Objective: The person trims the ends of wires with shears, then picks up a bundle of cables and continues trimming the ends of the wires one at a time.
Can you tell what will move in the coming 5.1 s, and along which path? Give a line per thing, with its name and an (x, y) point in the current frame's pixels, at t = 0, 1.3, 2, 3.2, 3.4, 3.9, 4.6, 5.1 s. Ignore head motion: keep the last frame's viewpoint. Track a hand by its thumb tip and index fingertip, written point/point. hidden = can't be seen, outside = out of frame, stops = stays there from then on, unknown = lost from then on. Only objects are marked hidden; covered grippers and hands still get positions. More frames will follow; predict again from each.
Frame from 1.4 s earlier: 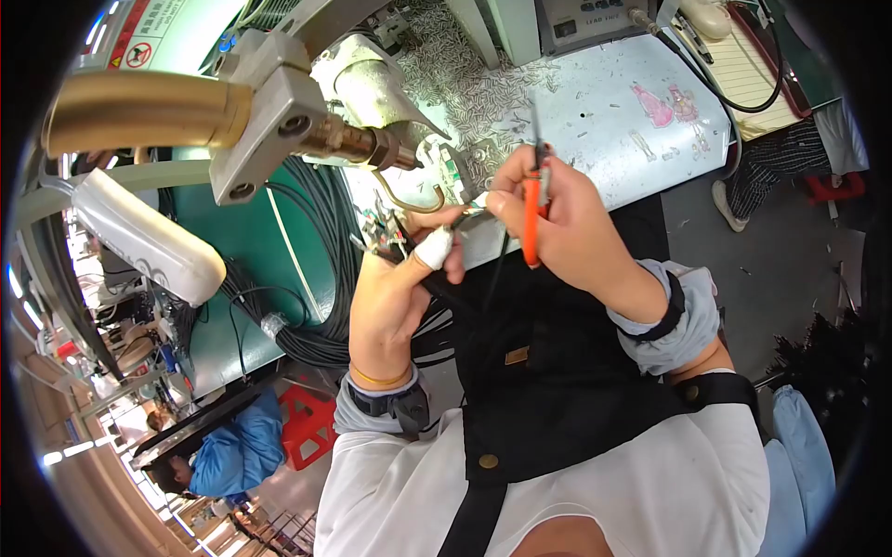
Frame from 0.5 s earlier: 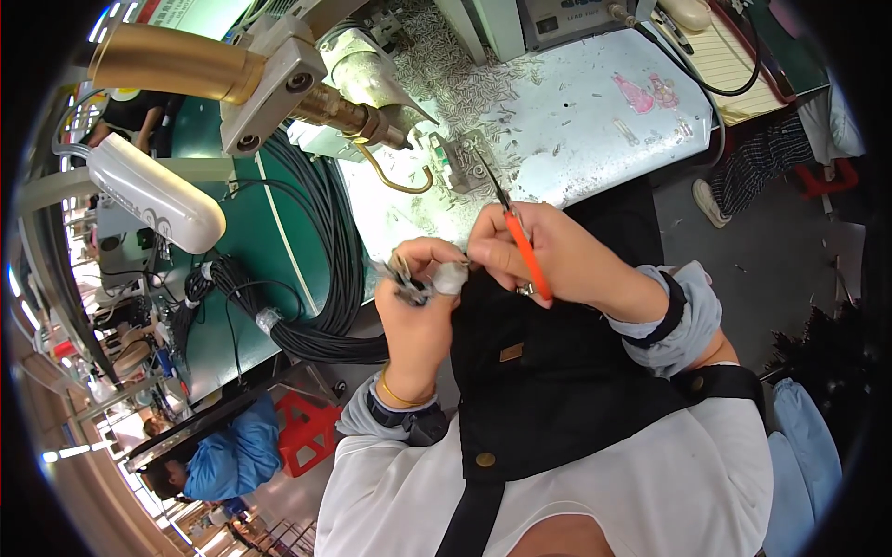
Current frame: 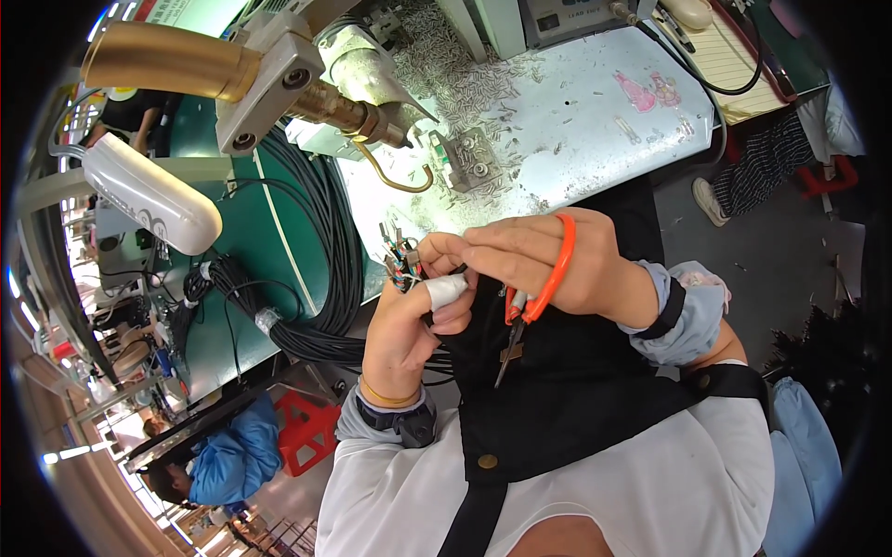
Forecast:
orange-handled shears: (527, 306) (546, 270) (505, 262) (521, 212) (507, 160) (474, 143) (586, 171) (558, 195)
bundle of black cables with connectors: (326, 337) (328, 335) (325, 328) (325, 326) (325, 322) (315, 310) (319, 323) (326, 332)
left hand: (452, 278)/(460, 251) (464, 273)/(453, 258) (455, 236)/(449, 222) (424, 190)/(421, 179) (419, 177)/(418, 169) (413, 177)/(416, 173) (445, 237)/(452, 208) (495, 270)/(495, 250)
right hand: (497, 262)/(472, 246) (494, 276)/(509, 256) (479, 283)/(527, 283) (482, 239)/(506, 248) (472, 185)/(488, 199) (449, 164)/(460, 169) (540, 149)/(538, 145) (497, 227)/(507, 231)

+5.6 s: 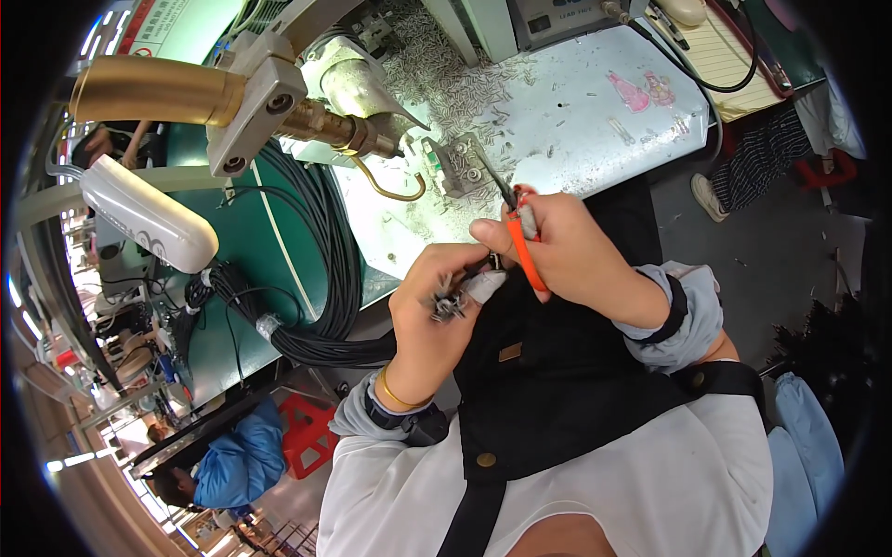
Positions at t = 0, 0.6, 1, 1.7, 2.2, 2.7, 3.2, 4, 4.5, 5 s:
orange-handled shears: (517, 223) (523, 301) (532, 308) (542, 237) (502, 274) (511, 180) (461, 151) (572, 191) (521, 219) (523, 300)
bundle of black cables with connectors: (326, 341) (326, 344) (327, 344) (329, 339) (325, 338) (323, 329) (314, 320) (320, 332) (324, 339) (325, 340)
left hand: (476, 273)/(474, 253) (442, 258)/(451, 241) (449, 275)/(457, 249) (460, 270)/(443, 254) (450, 268)/(432, 257) (414, 187)/(409, 178) (408, 190)/(411, 185) (450, 249)/(450, 234) (454, 271)/(445, 255) (460, 280)/(452, 260)
right hand: (484, 230)/(521, 256) (482, 248)/(470, 235) (502, 253)/(492, 242) (480, 249)/(479, 248) (481, 300)/(519, 277) (471, 194)/(494, 211) (436, 164)/(469, 176) (500, 186)/(504, 179) (480, 265)/(488, 268) (507, 263)/(474, 253)

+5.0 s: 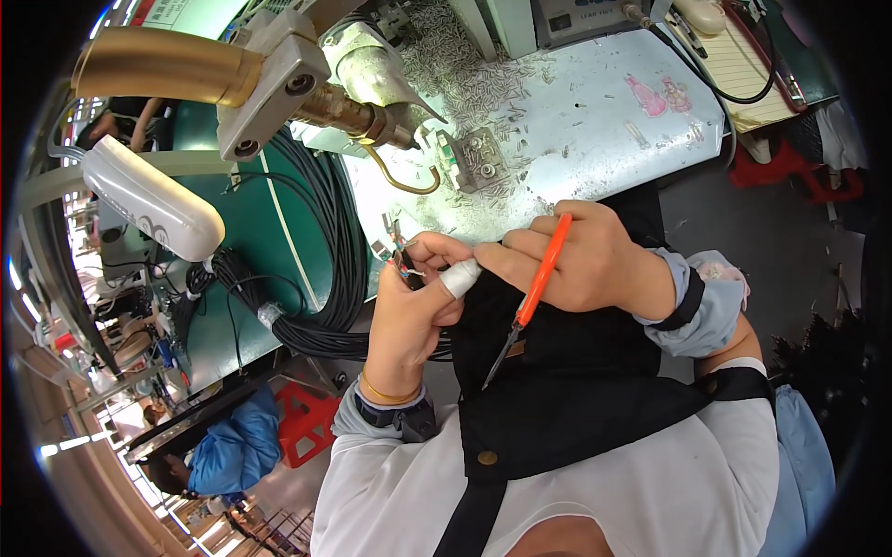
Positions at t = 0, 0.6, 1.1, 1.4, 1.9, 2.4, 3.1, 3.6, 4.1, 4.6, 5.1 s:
orange-handled shears: (531, 299) (548, 264) (518, 286) (518, 281) (513, 274) (484, 144) (479, 148) (514, 181) (516, 257) (527, 264) (562, 217)
bundle of black cables with connectors: (329, 333) (330, 331) (329, 330) (331, 325) (331, 327) (325, 318) (318, 310) (324, 321) (327, 332) stops
left hand: (468, 277)/(460, 257) (462, 267)/(451, 252) (461, 262)/(450, 245) (467, 264)/(455, 247) (455, 256)/(452, 241) (419, 177)/(424, 171) (414, 176)/(422, 177) (437, 235)/(438, 222) (453, 267)/(439, 254) (452, 278)/(443, 268) (469, 269)/(462, 253)
right hand: (516, 262)/(484, 250) (494, 273)/(509, 262) (484, 310)/(534, 320) (486, 308)/(531, 309) (495, 294)/(529, 276) (460, 159)/(478, 171) (454, 164)/(467, 167) (473, 194)/(487, 222) (498, 273)/(527, 247) (539, 274)/(553, 231) (521, 246)/(553, 235)

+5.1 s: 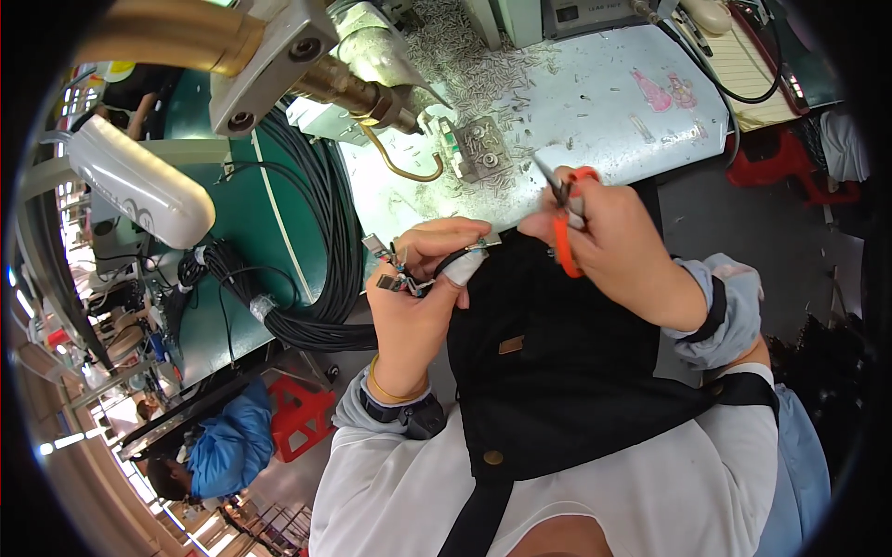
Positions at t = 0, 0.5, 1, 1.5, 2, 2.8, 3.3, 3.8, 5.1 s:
orange-handled shears: (564, 209) (587, 232) (566, 216) (526, 227) (541, 308) (552, 249) (501, 270) (484, 130) (521, 202)
left hand: (468, 261)/(461, 244) (476, 251)/(487, 232) (489, 290)/(499, 265) (461, 257)/(457, 234) (452, 261)/(458, 239) (465, 263)/(449, 251) (449, 252)/(437, 241) (419, 165)/(419, 163) (430, 219)/(426, 208)
right hand: (522, 238)/(555, 228) (538, 210)/(544, 185) (498, 252)/(510, 237) (484, 261)/(503, 263) (508, 259)/(494, 244) (492, 253)/(500, 249) (486, 282)/(521, 278) (461, 145)/(479, 159) (481, 201)/(484, 208)

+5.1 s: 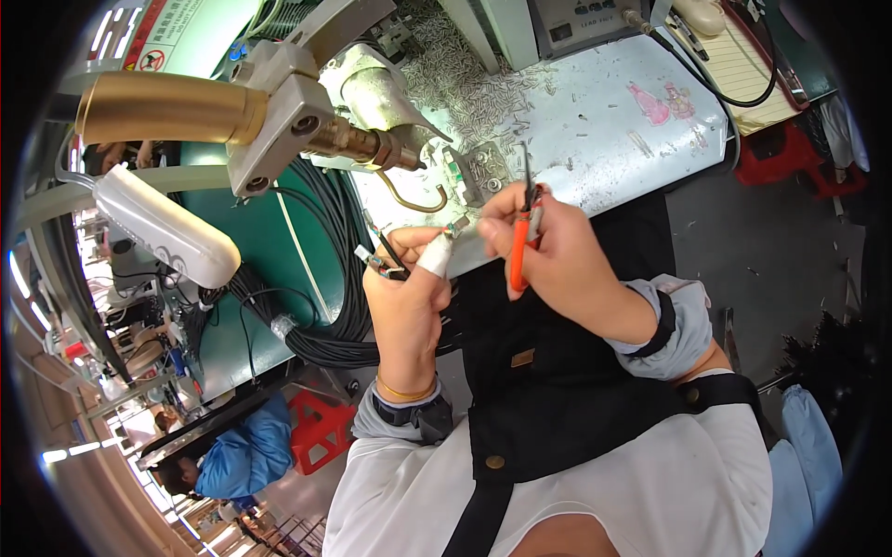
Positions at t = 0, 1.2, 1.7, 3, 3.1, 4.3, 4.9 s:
orange-handled shears: (525, 226) (475, 160) (475, 162) (551, 306) (553, 300) (525, 316) (550, 281)
bundle of black cables with connectors: (339, 343) (337, 323) (338, 325) (339, 360) (340, 358) (351, 354) (344, 351)
left hand: (440, 243)/(436, 233) (420, 192)/(428, 192) (423, 189)/(431, 192) (467, 270)/(478, 264) (472, 278)/(483, 270) (472, 292)/(469, 282) (474, 289)/(461, 274)
right hand: (487, 226)/(491, 232) (467, 174)/(485, 175) (466, 173)/(486, 170) (505, 291)/(503, 283) (507, 285)/(505, 276) (512, 289)/(499, 276) (505, 281)/(510, 271)

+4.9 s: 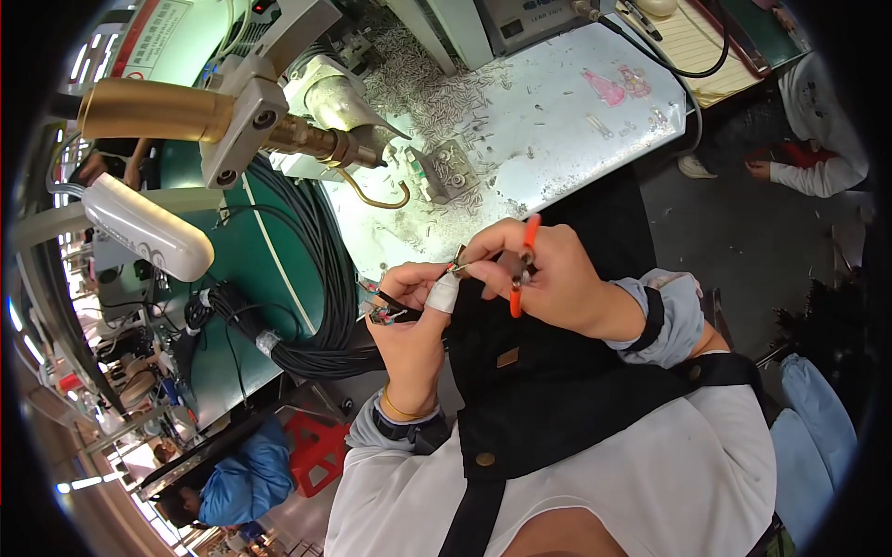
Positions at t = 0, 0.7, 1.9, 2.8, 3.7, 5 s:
orange-handled shears: (523, 267) (512, 265) (458, 159) (498, 221) (520, 295) (509, 212)
bundle of black cables with connectors: (325, 354) (320, 347) (315, 334) (323, 351) (321, 351) (322, 342)
left hand: (449, 284)/(435, 270) (413, 239)/(413, 236) (397, 200)/(399, 197) (450, 294)/(467, 259) (449, 275)/(443, 267) (408, 208)/(406, 195)
right hand: (478, 272)/(482, 262) (481, 278)/(513, 278) (435, 178)/(445, 181) (464, 236)/(499, 267) (485, 263)/(482, 251) (464, 233)/(483, 245)

